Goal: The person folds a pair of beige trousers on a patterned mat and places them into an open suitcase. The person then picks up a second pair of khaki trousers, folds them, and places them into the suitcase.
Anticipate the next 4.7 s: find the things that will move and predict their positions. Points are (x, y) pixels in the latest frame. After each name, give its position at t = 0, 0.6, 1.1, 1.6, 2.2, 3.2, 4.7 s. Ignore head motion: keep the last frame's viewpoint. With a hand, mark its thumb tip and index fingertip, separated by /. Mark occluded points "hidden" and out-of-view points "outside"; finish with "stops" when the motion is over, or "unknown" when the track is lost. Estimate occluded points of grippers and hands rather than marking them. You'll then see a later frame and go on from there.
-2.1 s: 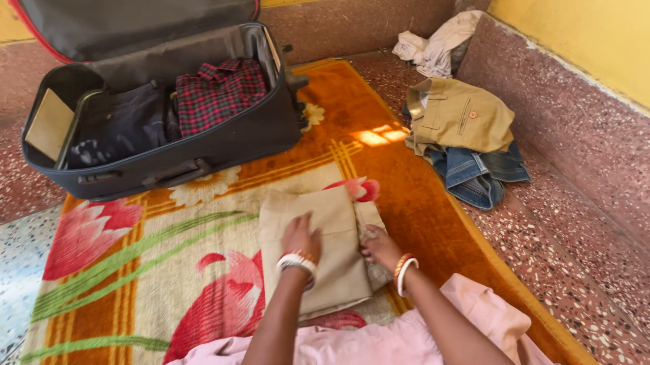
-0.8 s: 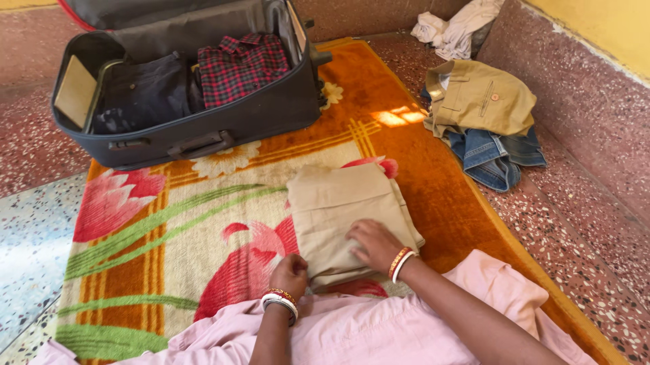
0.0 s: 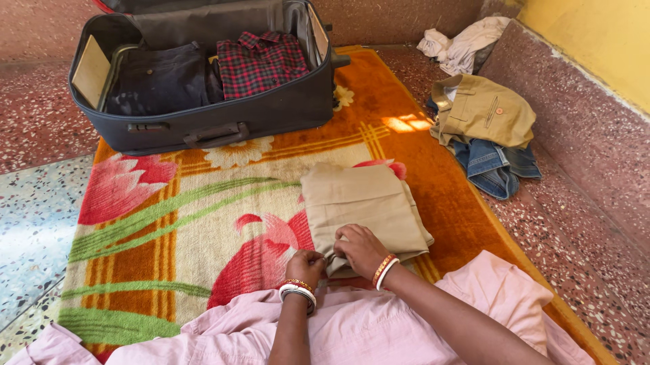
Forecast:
light beige trousers: (364, 215) (365, 216) (364, 215) (358, 213) (361, 219) (358, 218) (338, 226)
left hand: (322, 260)/(320, 258) (327, 262)/(324, 257) (325, 259)/(322, 255) (329, 257)/(326, 252) (332, 267)/(331, 259) (407, 254)/(392, 212) (293, 219)/(277, 218)
right hand: (343, 251)/(341, 253) (341, 260)/(341, 256) (361, 239)/(358, 224) (382, 234)/(382, 213) (383, 234)/(384, 211) (407, 209)/(403, 215) (379, 206)/(377, 199)

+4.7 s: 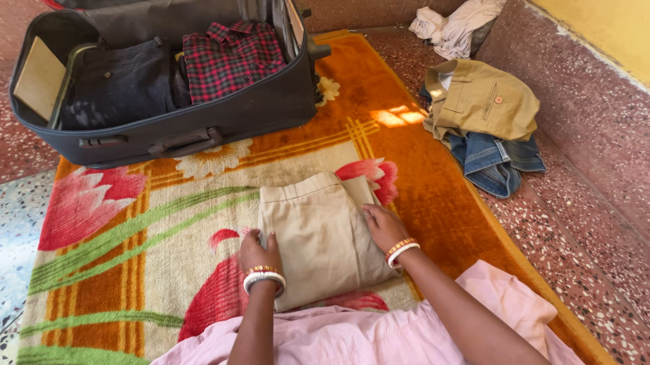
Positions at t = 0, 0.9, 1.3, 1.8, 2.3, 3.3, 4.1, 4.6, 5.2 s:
light beige trousers: (323, 239) (324, 238) (323, 231) (325, 229) (329, 231) (322, 236) (327, 236) (324, 215) (283, 187)
left hand: (273, 234)/(257, 232) (278, 219)/(267, 210) (272, 252)/(263, 251) (276, 284)/(266, 286) (314, 248)/(294, 223) (284, 244)/(264, 251) (293, 236)/(279, 227) (267, 218)/(260, 210) (183, 181)/(180, 172)
right hand: (367, 215)/(365, 207) (355, 214)/(366, 195) (380, 233)/(382, 238) (386, 251)/(394, 250) (357, 248)/(359, 217) (379, 220)/(392, 220) (388, 234)/(389, 217) (379, 215)/(379, 197) (312, 159)/(306, 141)

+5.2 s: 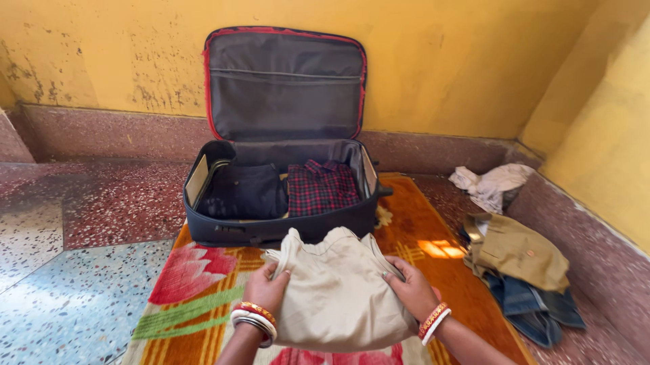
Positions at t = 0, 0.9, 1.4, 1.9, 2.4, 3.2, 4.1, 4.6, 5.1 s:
light beige trousers: (335, 292) (258, 182) (248, 203) (241, 194) stops
khaki trousers: (518, 253) (518, 253) (518, 253) (518, 253) (518, 253) (518, 253) (494, 265) (509, 239) (484, 215)
left hand: (288, 271)/(283, 264) (217, 167)/(211, 163) (234, 198)/(222, 185) (266, 197)/(251, 182) (335, 211)/(319, 188) (486, 281)/(469, 254) (478, 269)/(469, 267) (480, 212)/(480, 210) (449, 181)/(449, 178)
right hand: (383, 274)/(379, 259) (291, 161)/(291, 152) (288, 202)/(286, 187) (307, 199)/(303, 181) (395, 222)/(393, 198) (544, 308)/(550, 284) (536, 285)/(539, 280) (579, 231)/(585, 225) (573, 198)/(577, 189)

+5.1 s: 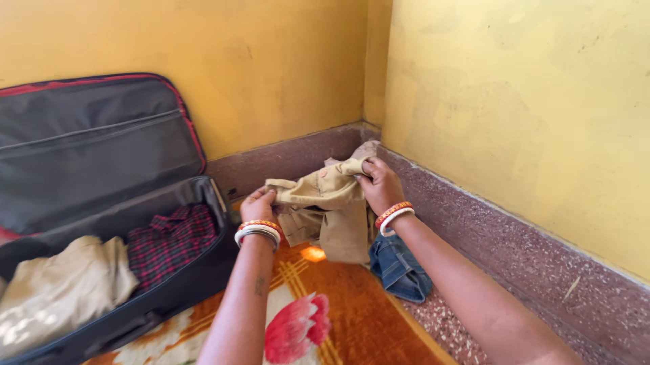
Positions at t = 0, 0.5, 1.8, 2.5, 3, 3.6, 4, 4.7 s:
khaki trousers: (325, 205) (220, 247) outside outside outside outside (201, 315) outside
left hand: (272, 190)/(272, 186) (111, 236)/(110, 227) outside outside outside outside outside/(13, 330) outside
right hand: (357, 176)/(358, 167) (205, 222)/(197, 208) outside (317, 317)/(318, 320) outside/(330, 357) (297, 303)/(295, 297) (305, 263)/(303, 255) (336, 342)/(330, 316)

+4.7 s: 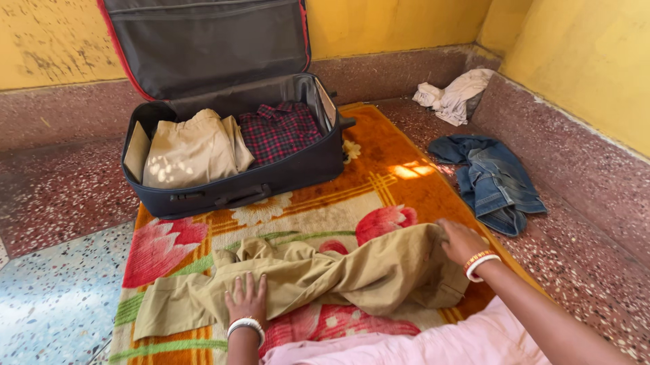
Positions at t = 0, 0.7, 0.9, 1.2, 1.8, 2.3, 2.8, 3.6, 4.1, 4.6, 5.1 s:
khaki trousers: (330, 276) (351, 246) (346, 172) (362, 151) (354, 239) (348, 240) (348, 231) (353, 257) (352, 256) (358, 250) (360, 246)
left hand: (254, 315)/(263, 269) (218, 245)/(218, 250) (190, 178)/(191, 186) (206, 186)/(204, 188) (246, 304)/(238, 282) (258, 315)/(243, 287) (196, 277)/(194, 274) (156, 355)/(152, 352) (322, 312)/(318, 294) (334, 309)/(331, 297) (382, 308)/(380, 300)
right hand: (442, 243)/(439, 221) (450, 208)/(446, 203) (467, 131)/(454, 121) (506, 138)/(491, 131) (410, 264)/(406, 256) (332, 305)/(330, 282) (352, 251)/(348, 248) (349, 326)/(342, 325) (390, 297)/(386, 288) (478, 253)/(493, 244) (483, 246)/(494, 242)

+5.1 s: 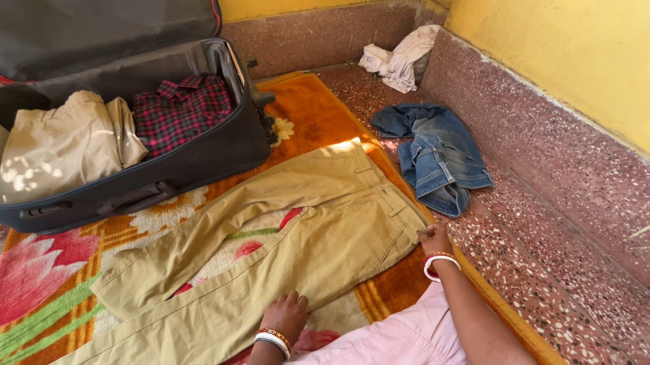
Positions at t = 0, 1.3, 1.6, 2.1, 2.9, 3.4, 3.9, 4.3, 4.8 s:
khaki trousers: (284, 246) (282, 257) (274, 262) (269, 250) (289, 246) (254, 248) (260, 251) (252, 249) (251, 247)
left hand: (305, 315)/(303, 306) (217, 290)/(202, 276) (130, 308)/(105, 316) (186, 267)/(185, 255) (182, 238)/(175, 240) (14, 247)/(15, 246) (37, 289)/(34, 282) (28, 290)/(8, 286) (193, 245)/(171, 231)
right hand: (419, 231)/(431, 226) (366, 252)/(371, 232) (294, 262)/(294, 245) (219, 250)/(224, 237) (236, 242)/(229, 228) (205, 222)/(203, 216) (212, 243)/(200, 237) (202, 262)/(192, 243) (220, 255)/(218, 233)

